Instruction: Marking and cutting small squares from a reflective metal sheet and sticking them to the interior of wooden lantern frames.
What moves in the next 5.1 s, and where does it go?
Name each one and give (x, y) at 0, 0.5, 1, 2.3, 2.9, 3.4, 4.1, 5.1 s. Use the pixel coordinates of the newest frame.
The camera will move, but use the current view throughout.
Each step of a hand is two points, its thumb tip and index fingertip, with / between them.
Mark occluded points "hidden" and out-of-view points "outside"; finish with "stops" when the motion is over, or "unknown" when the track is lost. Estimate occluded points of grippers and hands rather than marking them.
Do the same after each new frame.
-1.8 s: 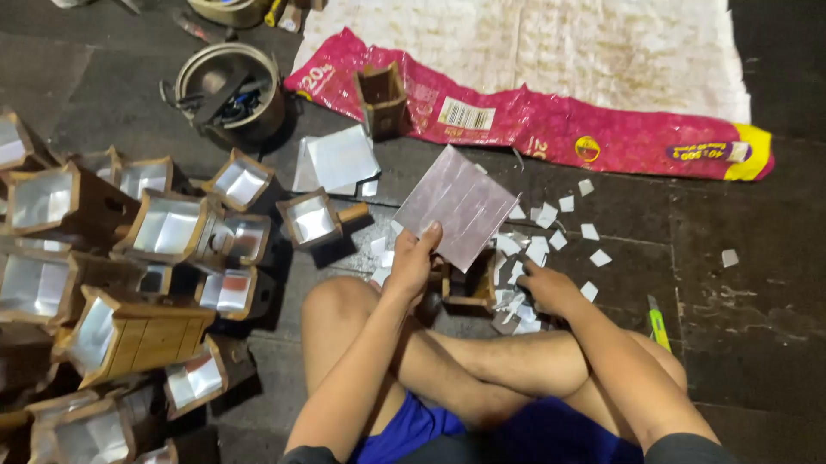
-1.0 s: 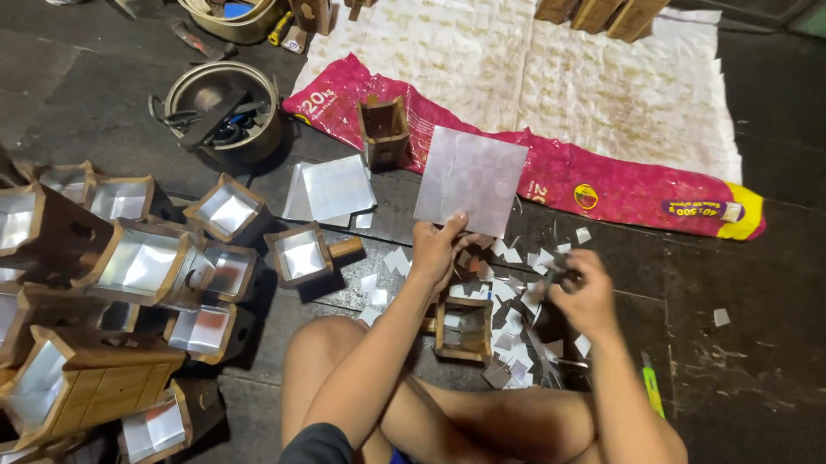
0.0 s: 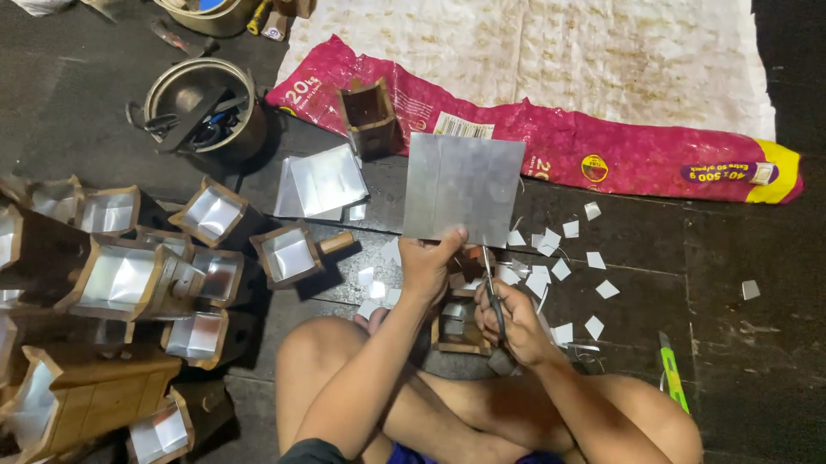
square reflective metal sheet: (463, 189) (477, 202) (477, 203) (479, 206) (479, 204) (481, 204) (477, 203) (503, 200)
left hand: (468, 233)/(449, 227) (479, 247)/(462, 237) (475, 248)/(463, 237) (476, 252)/(471, 245) (484, 251)/(473, 241) (483, 250)/(474, 240) (477, 246)/(461, 233) (465, 234)/(449, 205)
right hand: (484, 309)/(484, 306) (494, 296)/(485, 300) (497, 293)/(487, 300) (496, 291)/(494, 307) (493, 292)/(495, 308) (492, 293)/(493, 306) (489, 294)/(493, 309) (485, 299)/(484, 317)

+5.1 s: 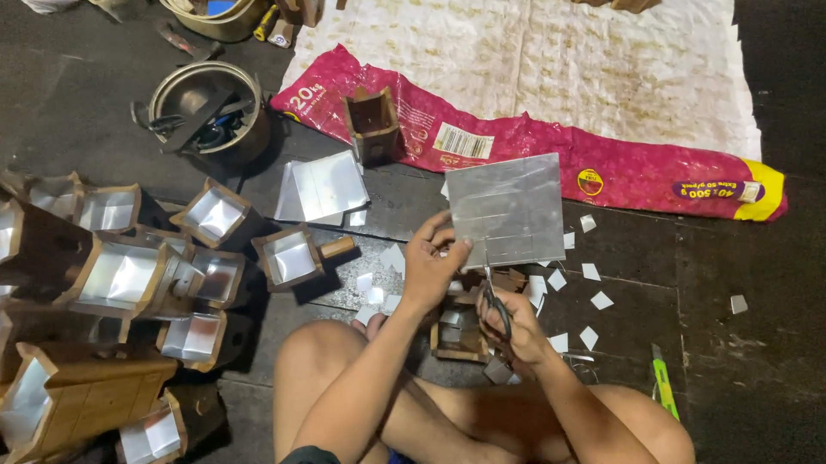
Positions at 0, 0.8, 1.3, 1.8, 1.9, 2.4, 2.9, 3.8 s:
black-handled scissors: (493, 296) (494, 295) (495, 298) (496, 296) (497, 296) (498, 295) (498, 294) (563, 263)
left hand: (468, 243)/(454, 214) (473, 244)/(465, 227) (475, 243)/(467, 230) (473, 242)/(465, 232) (473, 242)/(466, 232) (479, 246)/(468, 238) (480, 245)/(469, 239) (453, 226)/(455, 226)
right hand: (487, 307)/(484, 325) (491, 302)/(484, 319) (490, 301)/(482, 319) (487, 306)/(489, 326) (485, 306)/(490, 325) (490, 302)/(489, 323) (487, 301)/(489, 323) (539, 270)/(556, 250)

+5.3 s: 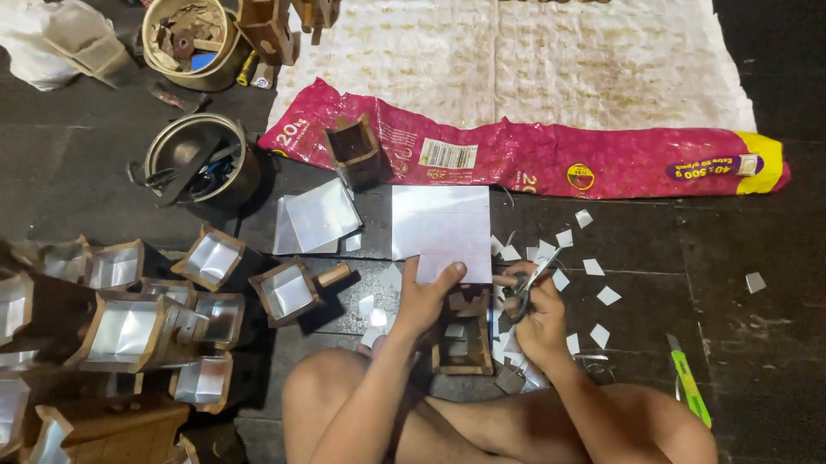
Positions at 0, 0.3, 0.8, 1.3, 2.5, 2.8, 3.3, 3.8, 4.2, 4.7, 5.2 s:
square reflective metal sheet: (441, 233) (429, 218) (410, 215) (414, 216) (425, 217) (424, 217) (412, 213) (441, 224) stops
black-handled scissors: (529, 285) (514, 292) (508, 297) (501, 290) (485, 298) (481, 299) (476, 309) stops
left hand: (471, 267)/(440, 253) (447, 256)/(419, 244) (415, 235)/(405, 252) (408, 241)/(407, 251) (431, 247)/(424, 243) (430, 251)/(430, 254) (421, 246)/(423, 244) (448, 253)/(443, 257) (445, 253)/(442, 253) stops
right hand: (500, 303)/(494, 289) (491, 295)/(502, 276) (485, 304)/(498, 284) (484, 308)/(474, 293) (465, 315)/(468, 298) (472, 318)/(475, 305) (468, 330)/(464, 327) (470, 315)/(472, 330) (473, 314)/(473, 327) (471, 315)/(476, 330) (468, 318)/(476, 334)

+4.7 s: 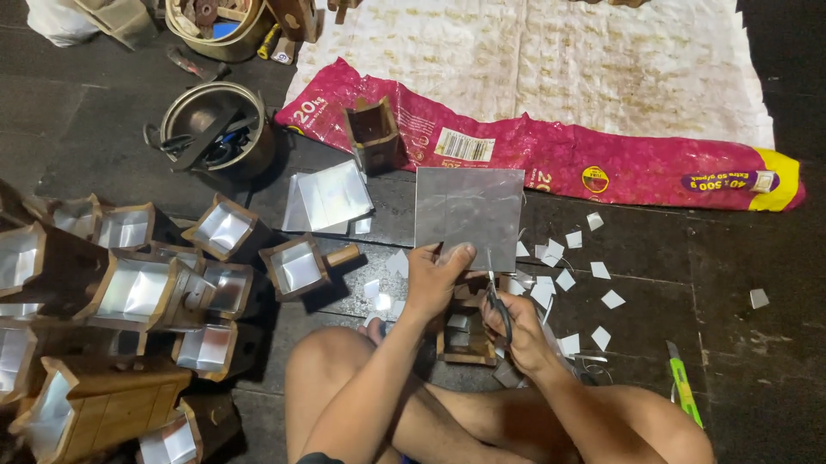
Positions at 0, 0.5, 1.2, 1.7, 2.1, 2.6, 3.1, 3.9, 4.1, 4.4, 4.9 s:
square reflective metal sheet: (469, 218) (468, 216) (477, 219) (473, 219) (473, 218) (446, 206) (506, 229) (479, 193) (482, 189) (491, 200) (500, 208)
black-handled scissors: (496, 300) (497, 303) (502, 299) (501, 300) (503, 300) (506, 304) (543, 274) (498, 297) stops
left hand: (472, 246)/(467, 244) (471, 244)/(466, 241) (476, 250)/(471, 247) (478, 249)/(474, 247) (474, 249)/(469, 248) (457, 235)/(453, 237) (490, 265)/(460, 215) (448, 235)/(447, 229) (449, 232)/(448, 223) (461, 245)/(457, 231) (471, 249)/(466, 234)
right hand: (488, 309)/(490, 325) (484, 312)/(491, 329) (495, 308)/(494, 328) (488, 306)/(491, 325) (489, 308)/(494, 323) (501, 310)/(490, 325) (521, 279)/(527, 280) (483, 311)/(490, 319) (485, 315)/(488, 339) (488, 305)/(489, 329) (486, 301)/(489, 328)

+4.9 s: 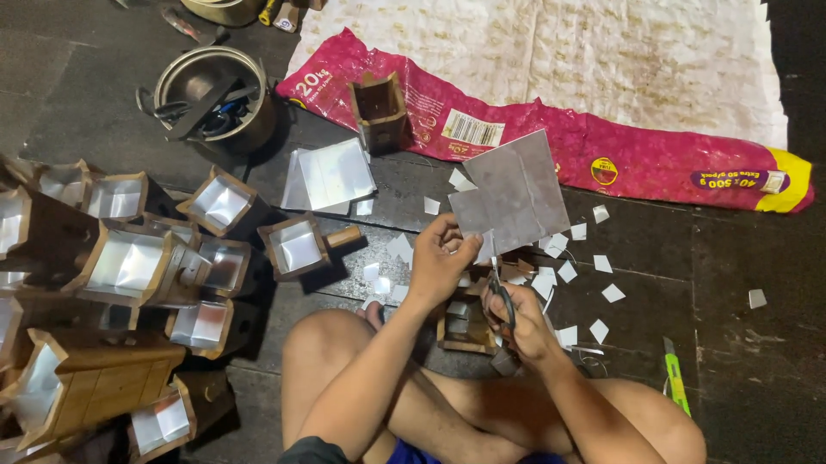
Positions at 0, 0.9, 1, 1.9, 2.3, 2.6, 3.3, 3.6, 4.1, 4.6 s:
square reflective metal sheet: (510, 196) (507, 192) (507, 192) (514, 196) (513, 197) (511, 196) (504, 198) (527, 225) (518, 232) (487, 206)
black-handled scissors: (499, 289) (500, 287) (499, 287) (507, 286) (507, 284) (506, 284) (538, 280) (571, 259) (572, 262) (537, 278)
left hand: (477, 237)/(473, 221) (476, 234)/(472, 223) (478, 234)/(473, 223) (482, 237)/(478, 227) (483, 238)/(478, 227) (481, 238)/(476, 227) (465, 228)/(464, 226) (476, 245)/(479, 228) (474, 265)/(477, 237) (482, 235)/(475, 246)
right hand: (491, 291)/(492, 318) (489, 296)/(489, 318) (489, 297)/(490, 319) (494, 289)/(497, 312) (496, 288)/(495, 311) (495, 290)/(498, 313) (535, 282)/(519, 293) (532, 266)/(552, 265) (536, 267)/(555, 272) (512, 278)/(523, 276)

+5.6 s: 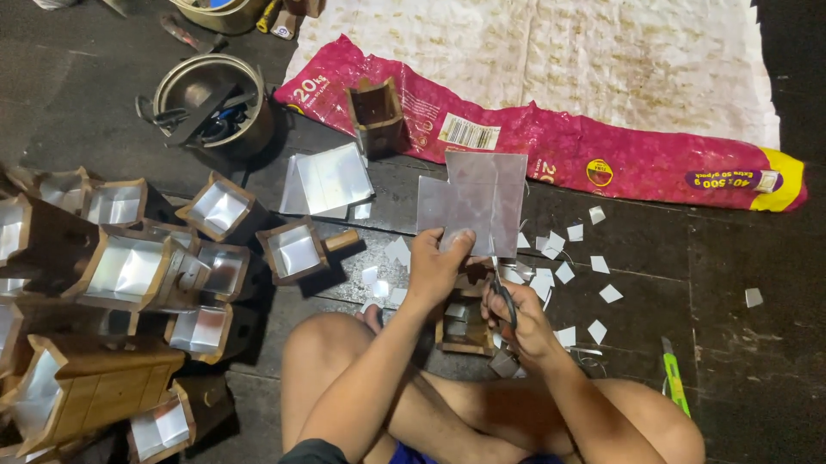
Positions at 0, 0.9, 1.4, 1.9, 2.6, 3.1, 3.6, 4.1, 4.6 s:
square reflective metal sheet: (475, 205) (474, 205) (483, 208) (485, 209) (481, 207) (467, 198) (486, 208) (509, 207) (506, 208)
left hand: (472, 230)/(461, 235) (470, 230)/(463, 234) (477, 236)/(473, 242) (481, 235)/(475, 243) (480, 234)/(477, 246) (476, 234)/(460, 237) (458, 243)/(429, 192) (469, 234)/(468, 221) (475, 241)/(467, 222)

